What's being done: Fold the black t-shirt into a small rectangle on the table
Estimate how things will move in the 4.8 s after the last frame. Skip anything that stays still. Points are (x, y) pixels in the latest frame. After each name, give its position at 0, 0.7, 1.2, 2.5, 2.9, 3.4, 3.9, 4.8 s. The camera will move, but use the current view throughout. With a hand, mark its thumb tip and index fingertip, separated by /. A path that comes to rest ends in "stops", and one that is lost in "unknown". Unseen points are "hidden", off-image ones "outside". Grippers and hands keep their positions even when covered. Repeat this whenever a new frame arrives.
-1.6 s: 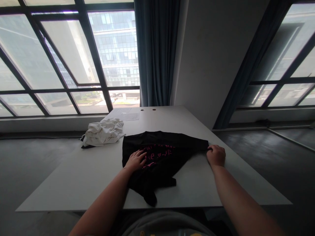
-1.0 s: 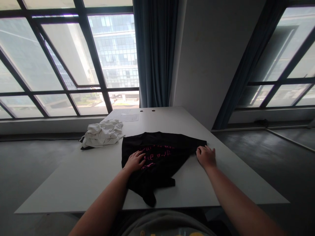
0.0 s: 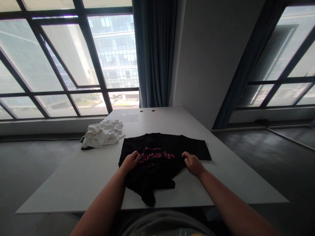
black t-shirt with pink lettering: (157, 162) (157, 162) (156, 162) (162, 163) (163, 161) stops
left hand: (140, 155)/(139, 158) (139, 156)/(137, 149) (128, 146)/(125, 146) (135, 136)/(134, 133) (136, 132)/(135, 130) (144, 133)/(144, 130) (153, 130)/(150, 127) (152, 128)/(149, 125)
right hand: (185, 158)/(182, 159) (192, 153)/(191, 149) (208, 154)/(208, 156) (194, 130)/(193, 131) (192, 126)/(191, 127) (171, 127)/(172, 126) (162, 129)/(164, 126) (186, 131)/(189, 129)

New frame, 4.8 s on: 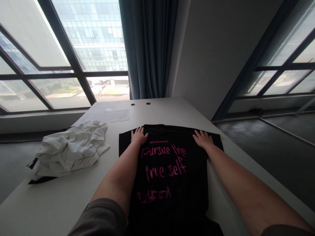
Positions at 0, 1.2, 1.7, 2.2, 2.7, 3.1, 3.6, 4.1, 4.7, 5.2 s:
left hand: (148, 133)/(144, 128) (147, 133)/(145, 128) (148, 133)/(146, 127) (148, 133)/(145, 127) (146, 133)/(145, 129) (142, 154)/(138, 145) (101, 150)/(98, 150) (134, 155)/(134, 148) (139, 138)/(134, 133) (145, 140)/(145, 133)
right hand: (194, 134)/(196, 131) (173, 131)/(174, 128) (167, 129)/(170, 125) (172, 132)/(173, 127) (177, 133)/(180, 128) stops

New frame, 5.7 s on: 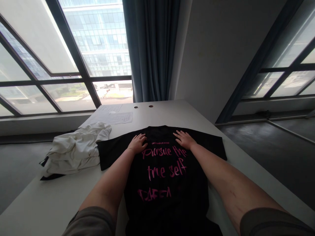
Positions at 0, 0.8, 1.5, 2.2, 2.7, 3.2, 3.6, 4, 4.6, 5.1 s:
left hand: (147, 144)/(147, 141) (152, 136)/(147, 130) (166, 145)/(167, 138) (180, 161)/(177, 155) (168, 148)/(164, 141) (153, 138)/(149, 132) (151, 137)/(145, 132) (150, 136)/(144, 132) (147, 137)/(147, 136) (149, 137)/(147, 134)
right hand: (176, 140)/(174, 134) (167, 134)/(169, 129) (181, 150)/(184, 142) (179, 153)/(175, 145) (178, 157)/(174, 149) (178, 156)/(175, 147) (181, 150)/(183, 143) stops

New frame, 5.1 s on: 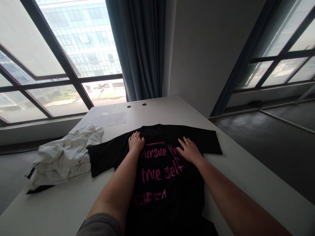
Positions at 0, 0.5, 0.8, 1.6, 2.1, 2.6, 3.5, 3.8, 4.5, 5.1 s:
right hand: (177, 147)/(179, 140) (190, 141)/(193, 134) (199, 138)/(202, 134) (215, 139)/(216, 138) (210, 137)/(209, 134) (177, 143)/(174, 132) (171, 142)/(169, 134) (166, 139)/(165, 133) (168, 137)/(166, 132) (177, 132)/(180, 127)

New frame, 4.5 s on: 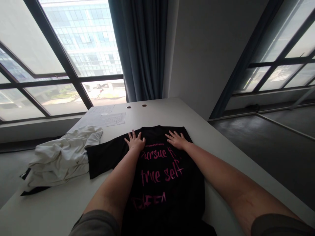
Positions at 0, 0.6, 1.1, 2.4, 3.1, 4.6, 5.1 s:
left hand: (145, 137)/(140, 132) (145, 137)/(143, 130) (146, 139)/(144, 132) (124, 153)/(125, 145) (129, 152)/(125, 146) (123, 144)/(121, 143) (123, 141)/(124, 136)
right hand: (168, 139)/(166, 133) (177, 134)/(180, 129) stops

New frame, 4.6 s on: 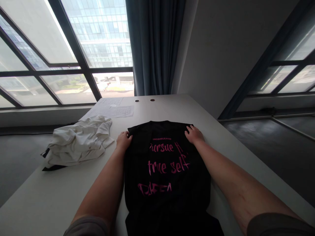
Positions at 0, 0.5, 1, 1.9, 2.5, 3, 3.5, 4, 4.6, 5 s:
black t-shirt with pink lettering: (167, 176) (168, 176) (168, 176) (167, 176) (165, 171) (165, 171) (164, 172) (165, 182) (165, 194) (173, 208)
left hand: (132, 135)/(130, 134) (131, 132)/(132, 128) (144, 136)/(141, 130) (144, 131)/(140, 126) (142, 126)/(137, 123) (145, 142)/(143, 133) (137, 154)/(137, 144) (141, 215)/(145, 201) outside/(130, 225) outside/(115, 232)
right hand: (186, 131)/(187, 127) (186, 131)/(188, 127) (186, 131)/(188, 127) (184, 130)/(186, 125) (180, 124)/(182, 120) (182, 123)/(181, 122) (187, 155)/(182, 151) (201, 215)/(188, 201) outside outside

